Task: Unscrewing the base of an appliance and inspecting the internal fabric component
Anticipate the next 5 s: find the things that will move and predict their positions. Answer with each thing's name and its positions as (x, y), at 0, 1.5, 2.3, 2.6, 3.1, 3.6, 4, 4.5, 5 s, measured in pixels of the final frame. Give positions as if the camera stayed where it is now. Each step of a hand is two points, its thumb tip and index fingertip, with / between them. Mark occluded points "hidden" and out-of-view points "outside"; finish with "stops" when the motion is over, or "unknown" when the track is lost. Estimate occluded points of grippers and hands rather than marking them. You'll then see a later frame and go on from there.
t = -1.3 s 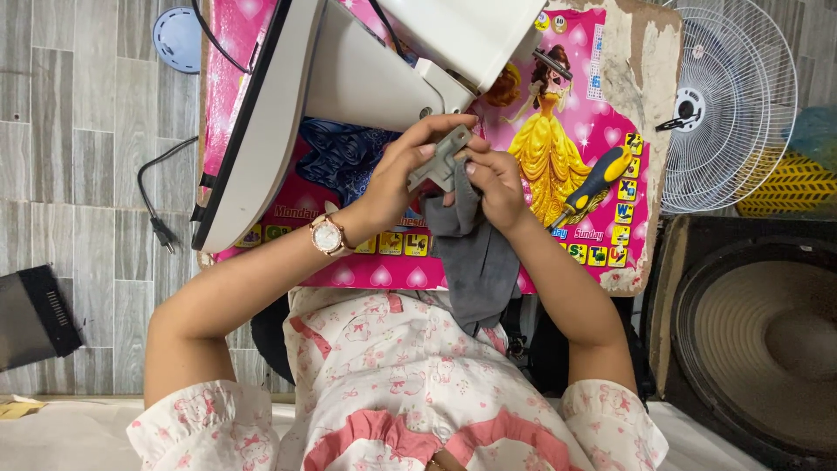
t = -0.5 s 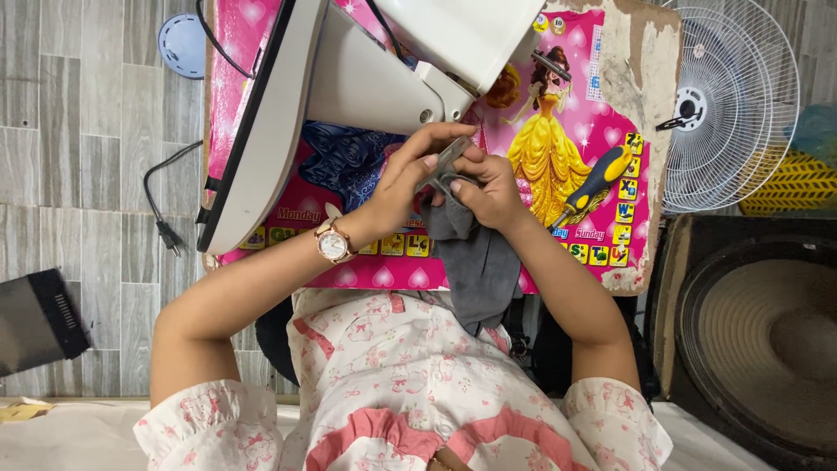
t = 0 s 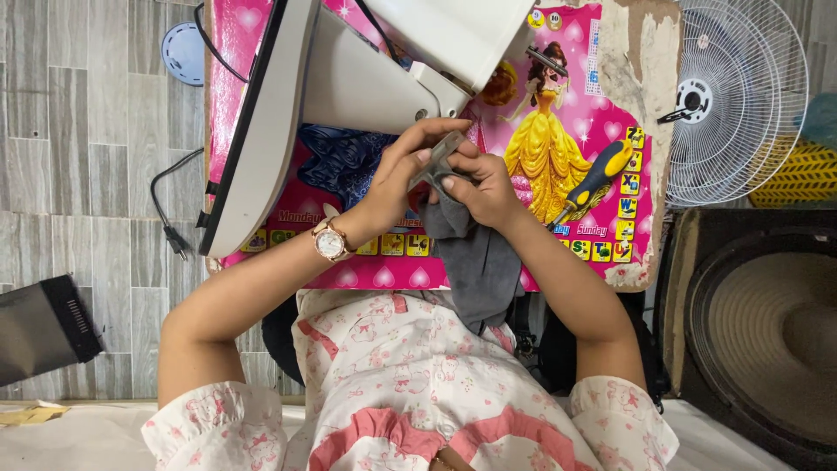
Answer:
gray cloth: (475, 258) (477, 244) (474, 249) (475, 250) (476, 249) (476, 249) (478, 254) (478, 254) (481, 234)
left hand: (428, 147)/(461, 120) (441, 162)/(436, 201) (445, 178)/(437, 188) (443, 178)/(436, 188) (444, 182)/(435, 196) (447, 180)/(440, 182) (442, 202)/(450, 186) (451, 206)/(456, 193) (456, 177)/(446, 193)
right hand: (445, 191)/(434, 183) (451, 155)/(450, 130) (457, 169)/(454, 154) (459, 167)/(454, 153) (456, 166)/(453, 155) (455, 167)/(457, 152) (445, 171)/(455, 159) (453, 165)/(459, 168) (526, 98)/(518, 121)

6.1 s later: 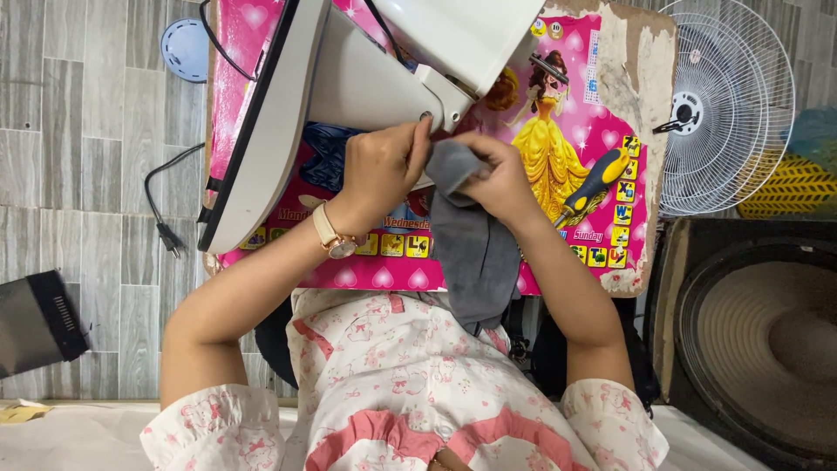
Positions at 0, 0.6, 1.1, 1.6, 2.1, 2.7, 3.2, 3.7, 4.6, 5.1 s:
small gray metal bracket: (422, 177) (449, 185) (452, 185) (437, 200) (460, 136) (436, 180) (435, 189) (447, 188) (435, 151) (438, 159)
left hand: (426, 120)/(411, 162) (451, 150)/(428, 179) (453, 154)/(429, 180) (441, 169)/(413, 194) (448, 145)/(452, 166) (438, 154)/(424, 196) (432, 156)/(414, 196) (441, 158)/(439, 190) (426, 146)/(431, 166) (435, 162)/(440, 163)
right hand: (442, 181)/(447, 147) (472, 142)/(466, 146) (483, 142)/(478, 142) (462, 166)/(460, 164) (487, 142)/(476, 142) (464, 179)/(457, 194) (453, 197)/(449, 178) (477, 182)/(467, 170) (458, 166)/(450, 149) (456, 182)/(455, 169)

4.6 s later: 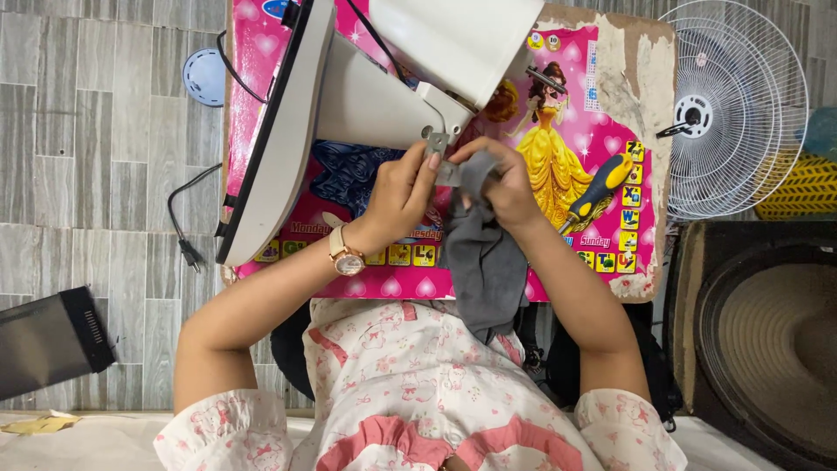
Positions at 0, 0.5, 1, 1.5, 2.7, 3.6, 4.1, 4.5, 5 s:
small gray metal bracket: (441, 160) (444, 168) (446, 169) (447, 169) (458, 175) (455, 175) (438, 165) (447, 156) (449, 155)
left hand: (432, 155)/(437, 174) (440, 170)/(446, 172) (439, 170)/(444, 177) (438, 166)/(443, 175) (452, 184)/(450, 191) (450, 183)/(450, 192) (426, 149)/(447, 156) (443, 171)/(456, 149) (426, 142)/(457, 181)
right hand: (464, 174)/(456, 158) (463, 190)/(462, 178) (458, 188)/(463, 177) (489, 161)/(471, 161) (450, 197)/(465, 187) (460, 199)/(462, 182) (495, 157)/(490, 149) (467, 164)/(473, 157) (467, 176)/(468, 175)

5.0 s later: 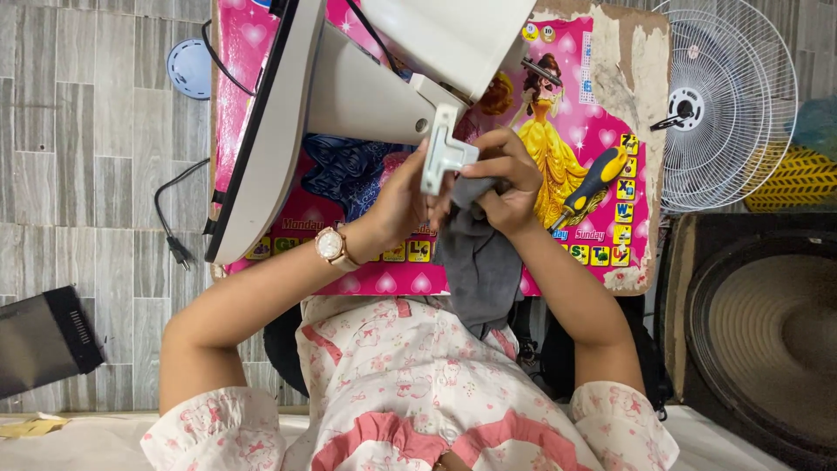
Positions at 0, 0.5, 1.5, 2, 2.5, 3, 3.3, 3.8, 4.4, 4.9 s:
small gray metal bracket: (443, 152) (441, 171) (442, 171) (450, 169) (457, 167) (443, 170) (444, 172) (429, 175) (443, 178) (442, 180)
gray cloth: (479, 259) (480, 251) (478, 257) (480, 256) (480, 258) (481, 241) (480, 240) (479, 253) stops
left hand: (419, 138)/(452, 177) (412, 154)/(458, 159) (428, 163)/(452, 144) (439, 195)/(459, 157) (436, 190)/(454, 160) (420, 161)/(463, 149) (402, 147)/(472, 131) (388, 143)/(461, 137) (421, 166)/(469, 153) (420, 167)/(468, 157)
right hand: (461, 173)/(462, 172) (474, 163)/(469, 134) (453, 182)/(443, 130) (468, 163)/(446, 162) (455, 185)/(453, 156) (490, 142)/(457, 141) (505, 128)/(474, 128) (483, 153)/(479, 134) (447, 197)/(437, 148) (449, 195)/(441, 151)

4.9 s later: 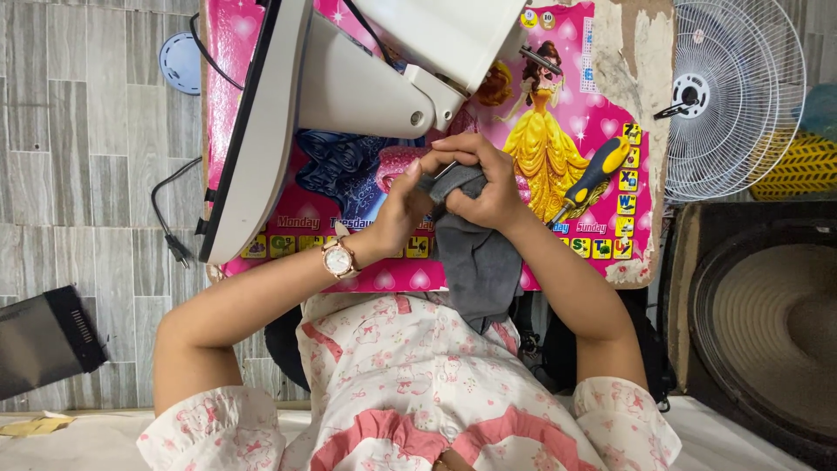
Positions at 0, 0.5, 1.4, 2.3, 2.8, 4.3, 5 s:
small gray metal bracket: (438, 175) (423, 180) (426, 174) (426, 173) (426, 179) hidden (438, 204)
left hand: (414, 162)/(465, 151) (408, 150)/(464, 151) (408, 156)/(439, 153) (414, 146)/(450, 160) (414, 138)/(456, 151) (426, 151)/(460, 156) (422, 169)/(460, 166)
right hand: (446, 190)/(437, 145) (452, 181)/(440, 146) (435, 191)/(416, 153) (439, 187)/(425, 155) (447, 182)/(428, 151) (444, 178)/(427, 152) (449, 175)/(447, 169)

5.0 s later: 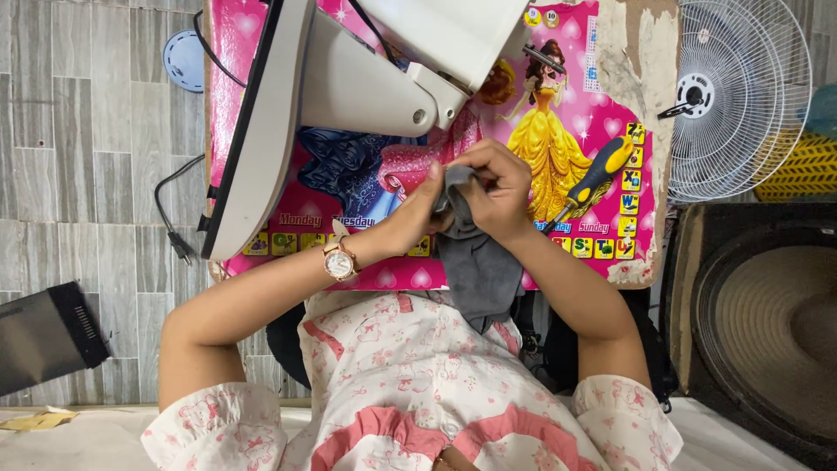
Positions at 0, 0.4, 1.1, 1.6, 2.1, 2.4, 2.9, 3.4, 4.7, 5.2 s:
small gray metal bracket: (441, 203) (449, 173) (437, 160) (451, 188) (442, 145) (415, 208) (428, 195) (450, 186) (438, 167) hidden
gray cloth: (479, 256) (480, 242) (478, 251) (480, 231) (476, 250) (475, 259) (475, 254) (478, 251) (473, 247) (476, 240)
left hand: (426, 168)/(463, 165) (431, 153)/(475, 172) (440, 153)/(416, 201) (446, 163)/(446, 194) (433, 139)/(431, 142) (450, 155)/(425, 171) (434, 133)/(412, 173) (449, 147)/(423, 185) (418, 123)/(406, 169) (453, 172)/(441, 183)
right hand: (453, 174)/(451, 168) (493, 132)/(481, 122) (439, 181)/(445, 153) (521, 104)/(501, 117) (440, 171)/(449, 149) (427, 199)/(433, 172) (448, 175)/(454, 159) (465, 157)/(473, 140) (452, 174)/(437, 147) (478, 140)/(507, 133)

